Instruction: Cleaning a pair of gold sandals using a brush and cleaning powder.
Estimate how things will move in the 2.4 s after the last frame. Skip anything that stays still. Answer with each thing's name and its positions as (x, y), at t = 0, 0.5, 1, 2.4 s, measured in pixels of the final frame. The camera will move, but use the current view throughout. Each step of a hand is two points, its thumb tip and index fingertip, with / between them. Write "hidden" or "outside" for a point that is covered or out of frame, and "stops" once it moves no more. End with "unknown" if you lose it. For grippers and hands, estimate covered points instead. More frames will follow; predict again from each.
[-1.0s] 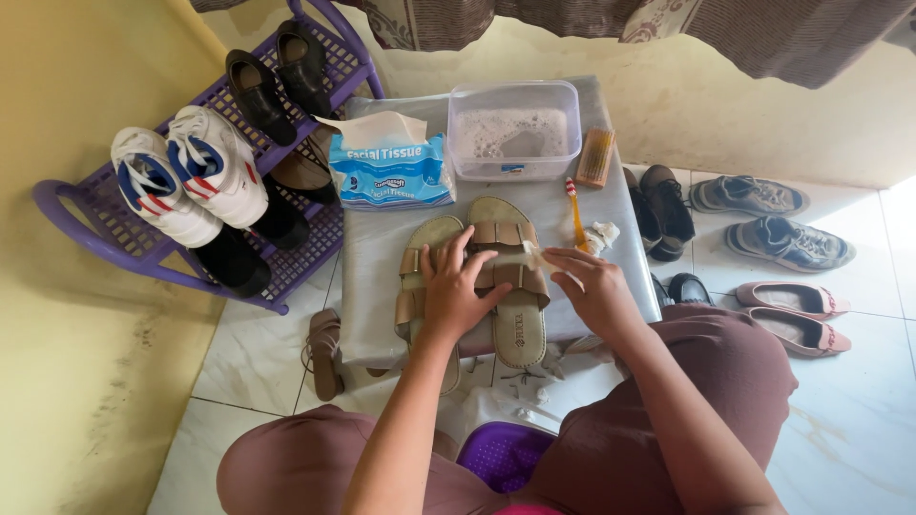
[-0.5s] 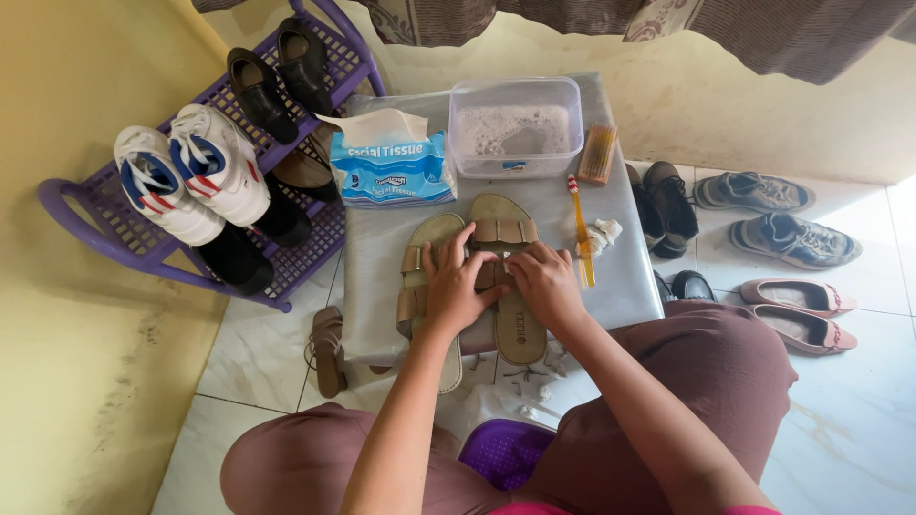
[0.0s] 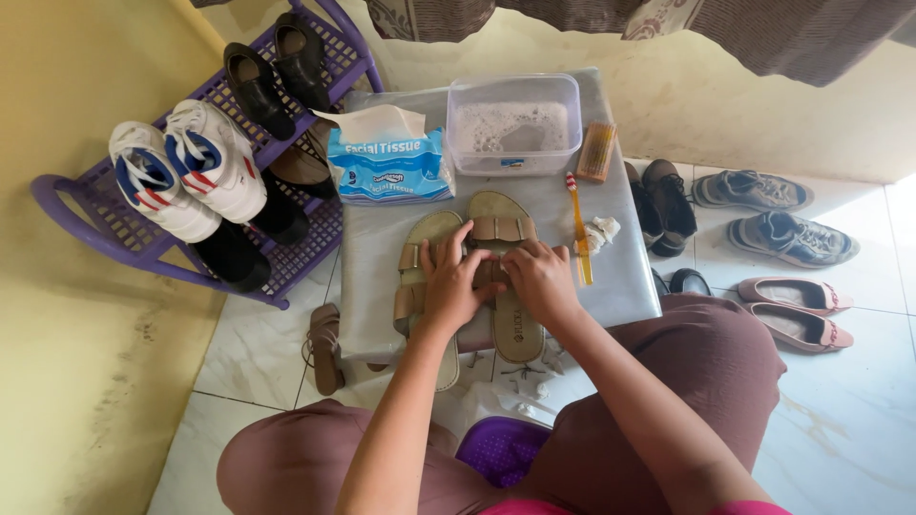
right hand: (507, 265)/(507, 265) (509, 267)/(512, 272) (543, 269)/(541, 267) (523, 279)/(523, 284)

